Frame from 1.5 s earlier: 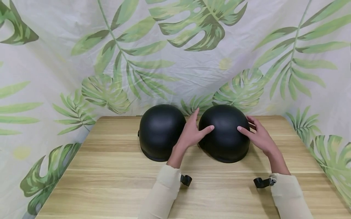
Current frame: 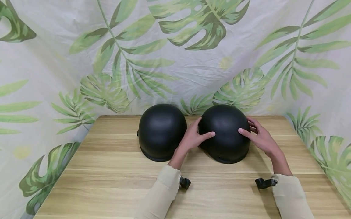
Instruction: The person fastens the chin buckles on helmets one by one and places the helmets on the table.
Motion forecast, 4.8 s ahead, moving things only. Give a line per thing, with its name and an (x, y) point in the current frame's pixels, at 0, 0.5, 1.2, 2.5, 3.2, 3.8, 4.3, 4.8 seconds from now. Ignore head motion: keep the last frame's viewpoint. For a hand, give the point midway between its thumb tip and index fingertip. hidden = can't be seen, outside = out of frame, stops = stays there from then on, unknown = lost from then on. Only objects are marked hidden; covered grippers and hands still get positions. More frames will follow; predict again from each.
black helmet with chin strap: (224, 133) (225, 132) (223, 127) (222, 126) (219, 124) (222, 123) stops
left hand: (200, 124) (201, 122) (202, 119) (201, 116) (202, 114) (204, 115) (208, 115) (212, 117)

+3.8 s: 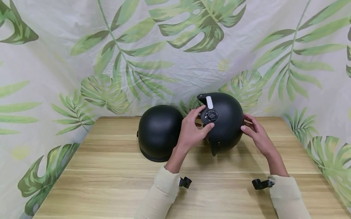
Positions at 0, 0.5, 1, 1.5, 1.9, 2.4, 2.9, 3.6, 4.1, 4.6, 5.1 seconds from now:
black helmet with chin strap: (220, 123) (223, 123) (222, 123) (223, 121) (225, 123) (231, 124) (234, 126) (235, 131) (233, 130) (233, 131) (237, 133)
left hand: (203, 115) (207, 116) (210, 118) (198, 116) (195, 118) (196, 118) (197, 118) (202, 124) (198, 123) (199, 124) (203, 127)
right hand: (234, 119) (235, 119) (233, 119) (239, 115) (244, 115) (252, 116) (251, 118) (249, 120) (247, 122) (249, 125) (251, 127)

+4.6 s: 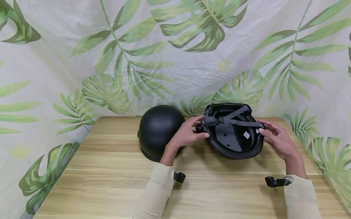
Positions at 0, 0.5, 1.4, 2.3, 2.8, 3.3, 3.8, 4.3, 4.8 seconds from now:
left hand: (199, 124) (203, 126) (201, 124) (200, 125) (201, 126) (197, 123) (193, 119) (192, 114) (191, 113)
right hand: (250, 126) (252, 127) (249, 121) (199, 125) (201, 127) (204, 125) (208, 121) (205, 125) (203, 127)

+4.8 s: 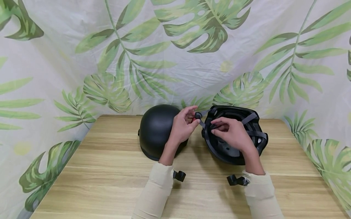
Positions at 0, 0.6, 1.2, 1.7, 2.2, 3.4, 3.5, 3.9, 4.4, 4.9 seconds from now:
left hand: (192, 113) (188, 107) (190, 108) (191, 105) (203, 110) (213, 119) (212, 120) (213, 122) (214, 122) (216, 125)
right hand: (205, 127) (210, 122) (212, 120) (213, 118) (219, 118) (228, 120) (228, 120) (227, 120) stops

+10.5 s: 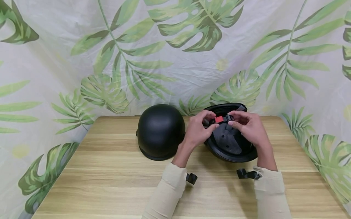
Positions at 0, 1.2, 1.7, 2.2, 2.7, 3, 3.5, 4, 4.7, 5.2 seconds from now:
black helmet with chin strap: (230, 132) (230, 131) (229, 130) (229, 130) (231, 129) (233, 130) (233, 129) (226, 127) (219, 128) (216, 127)
left hand: (210, 121) (212, 128) (210, 130) (210, 131) (209, 125) (202, 119) (202, 118) (201, 113) (205, 114) (204, 115)
right hand: (221, 118) (218, 127) (215, 131) (215, 132) (230, 118) (247, 121) (248, 123) (238, 128) (227, 135) (224, 138)

